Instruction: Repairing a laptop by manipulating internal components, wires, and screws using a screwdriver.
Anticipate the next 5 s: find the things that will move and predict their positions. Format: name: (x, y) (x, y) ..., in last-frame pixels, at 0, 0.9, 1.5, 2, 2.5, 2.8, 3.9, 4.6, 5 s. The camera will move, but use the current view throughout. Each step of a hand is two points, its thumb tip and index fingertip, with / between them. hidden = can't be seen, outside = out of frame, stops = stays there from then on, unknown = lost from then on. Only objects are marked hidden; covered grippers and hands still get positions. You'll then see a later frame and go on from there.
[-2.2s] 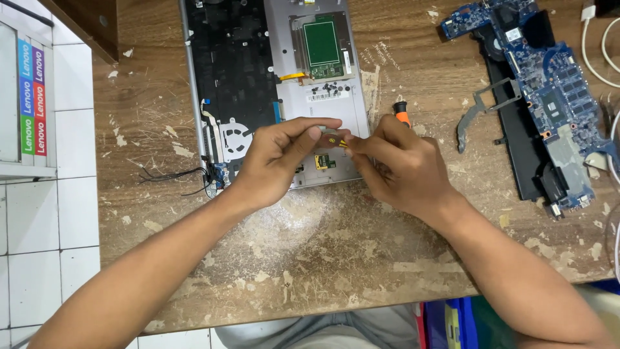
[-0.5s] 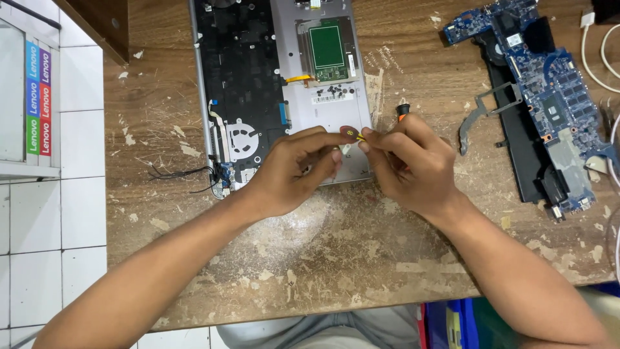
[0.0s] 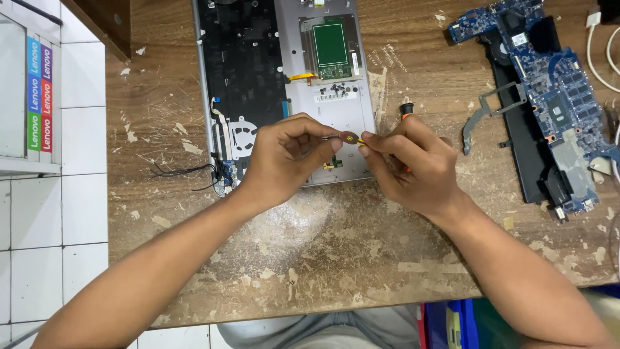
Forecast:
yellow toothbrush: (360, 142) (367, 142) (389, 164) (401, 164) (401, 154) (348, 159) (359, 136) (355, 152) (356, 143)
small silver metal bracket: (329, 138) (335, 145) (333, 147) (336, 147) (338, 143) (332, 145) (336, 139) (343, 145) (334, 151)
left hand: (338, 144)/(342, 132) (342, 151)/(344, 151) (340, 153)/(345, 156) (338, 150)/(343, 152) (339, 145)/(351, 143) (332, 140)/(346, 133) (338, 161)/(340, 150) (338, 166)/(344, 157) (336, 163)/(345, 148)
right hand: (368, 141)/(367, 144) (373, 139)/(372, 144) (364, 154)/(364, 159) (374, 158)/(377, 161) (379, 146)/(379, 149) (357, 159)/(351, 162) (376, 139)/(381, 159) (368, 148)/(363, 160) (371, 141)/(367, 151)

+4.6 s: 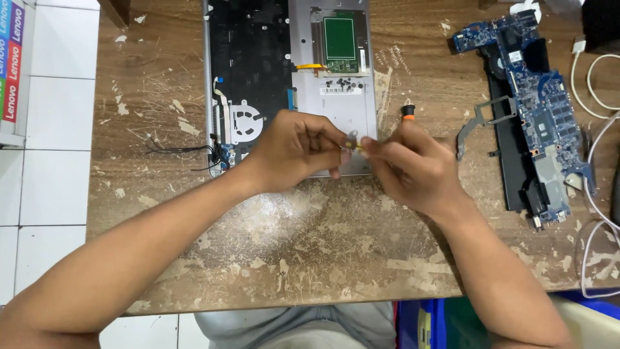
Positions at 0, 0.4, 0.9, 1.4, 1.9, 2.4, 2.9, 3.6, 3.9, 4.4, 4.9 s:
yellow toothbrush: (359, 147) (362, 138) (365, 132) (352, 148) (353, 153) (362, 159) (370, 145) (379, 130) (367, 150) (382, 128) (388, 127)
small silver metal bracket: (352, 138) (342, 143) (344, 130) (346, 130) (346, 138) (348, 146) (348, 144) (356, 157) (357, 155) (360, 157) (355, 140)
left hand: (345, 158)/(352, 150) (343, 156)/(353, 141) (342, 151)/(350, 132) (348, 138)/(350, 143) (346, 133)/(350, 146) (348, 137)/(352, 149) (348, 142)/(354, 147) (353, 161)/(362, 163) (351, 159)/(362, 160) (355, 166)/(366, 167) (347, 152)/(358, 145)
right hand: (373, 145)/(368, 155) (377, 137)/(373, 146) (378, 132)/(380, 146) (366, 150)/(363, 160) (369, 154)/(370, 163) (379, 158)/(379, 170) (378, 148)/(380, 155) (386, 128)/(389, 141) (378, 149)/(377, 159) (392, 130)/(393, 139) (395, 128)/(398, 138)

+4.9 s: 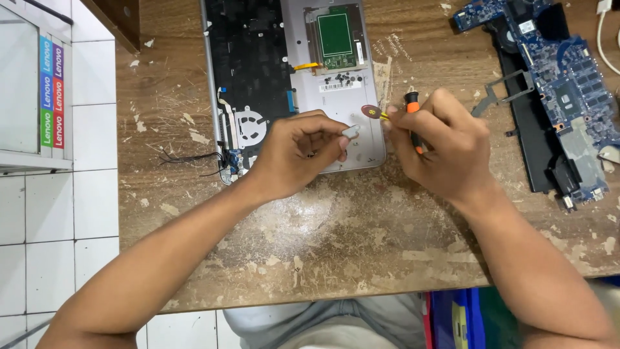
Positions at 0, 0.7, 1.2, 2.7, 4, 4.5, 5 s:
yellow toothbrush: (385, 115) (388, 124) (384, 127) (363, 146) (364, 148) (385, 134) (364, 148)
left hand: (343, 144)/(354, 136) (343, 133)/(341, 124) (344, 144)/(343, 136) (341, 139)/(344, 133) (337, 138)/(350, 131) (342, 140)/(352, 140) (343, 144)/(348, 142)
right hand: (391, 115)/(395, 125) (390, 123)/(393, 123) (389, 129)/(394, 132) (371, 147)/(368, 146) (375, 144)/(373, 153) (393, 133)/(387, 138) (382, 148)/(377, 156)

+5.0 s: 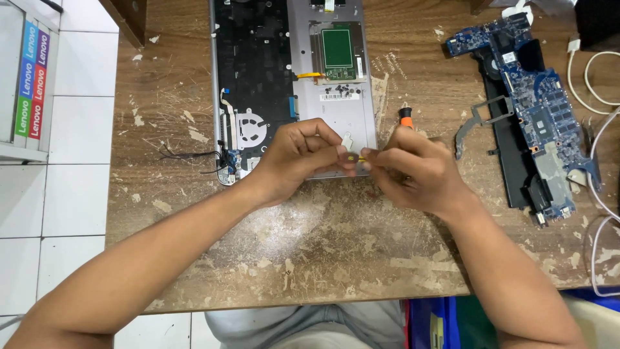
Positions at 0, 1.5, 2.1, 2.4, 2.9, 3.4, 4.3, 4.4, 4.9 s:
yellow toothbrush: (361, 158) (358, 161) (356, 153) (372, 144) (359, 153) (363, 143) (368, 136) (381, 127) (394, 145)
small silver metal bracket: (347, 142) (331, 132) (344, 142) (345, 138) (352, 143) (342, 136) (348, 143) (350, 143) (344, 143)
left hand: (343, 152)/(348, 151) (338, 143)/(330, 139) (338, 136)/(345, 130) (335, 134)/(341, 129) (338, 138)/(340, 134) (340, 142)/(336, 133) (342, 150)/(354, 129) (344, 152)/(355, 133) (342, 149)/(340, 136)
right hand: (378, 159)/(374, 166) (371, 163)/(376, 170) (368, 156)/(371, 166) (384, 146)/(383, 158) (372, 155)/(367, 161) (373, 146)/(372, 150) (378, 139)/(376, 145) (387, 127)/(388, 131) (379, 137)/(379, 139)

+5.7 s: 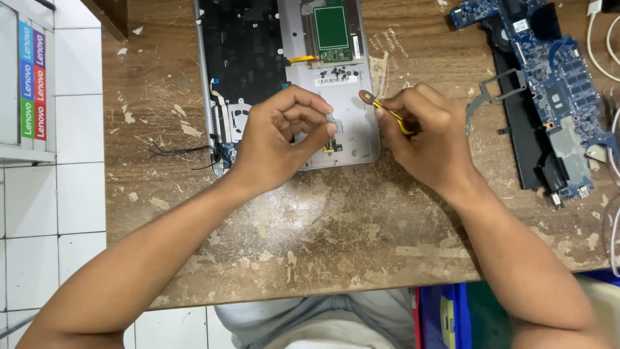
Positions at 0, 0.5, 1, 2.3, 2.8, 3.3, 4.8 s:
yellow toothbrush: (397, 119) (385, 147) (391, 145) stops
small silver metal bracket: (334, 123) (333, 126) (337, 131) (326, 145) (326, 147) (325, 146) (333, 149)
orange and black screwdriver: (406, 105) (406, 105) (406, 105) (406, 105) (406, 105) (406, 105) (416, 124)
left hand: (334, 127)/(330, 109) (326, 122)/(335, 112) (326, 132)/(336, 123) (308, 136)/(312, 118) (310, 136)/(312, 117) (322, 136)/(316, 111) (327, 132)/(323, 110)
right hand: (376, 109)/(383, 109) (376, 116)/(383, 107) (349, 140)/(342, 129) (335, 158)/(332, 143) (336, 159)/(331, 144) (350, 148)/(333, 152) (406, 134)/(403, 110)

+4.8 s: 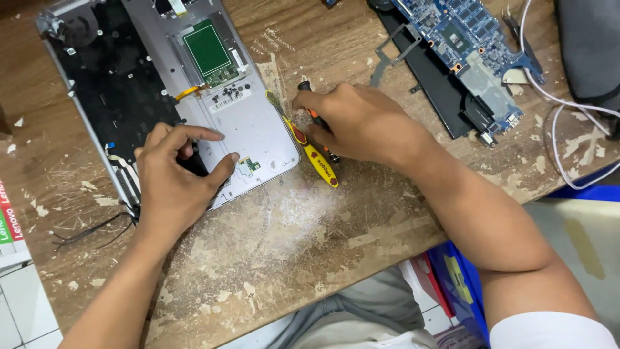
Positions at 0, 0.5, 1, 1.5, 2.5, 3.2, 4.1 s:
orange and black screwdriver: (318, 118) (323, 107) (279, 94) (241, 133) (261, 120) (252, 133) (251, 132)
left hand: (235, 157)/(219, 138) (229, 167)/(210, 145) (243, 170)/(211, 137) (207, 169)/(203, 145) (215, 158)/(209, 142) (213, 153)/(208, 145) (226, 167)/(221, 148)
right hand: (314, 130)/(303, 108) (317, 121)/(306, 86) (285, 94)/(275, 17) (251, 136)/(252, 121) (265, 118)/(266, 105) (256, 136)/(256, 126) (257, 134)/(255, 124)

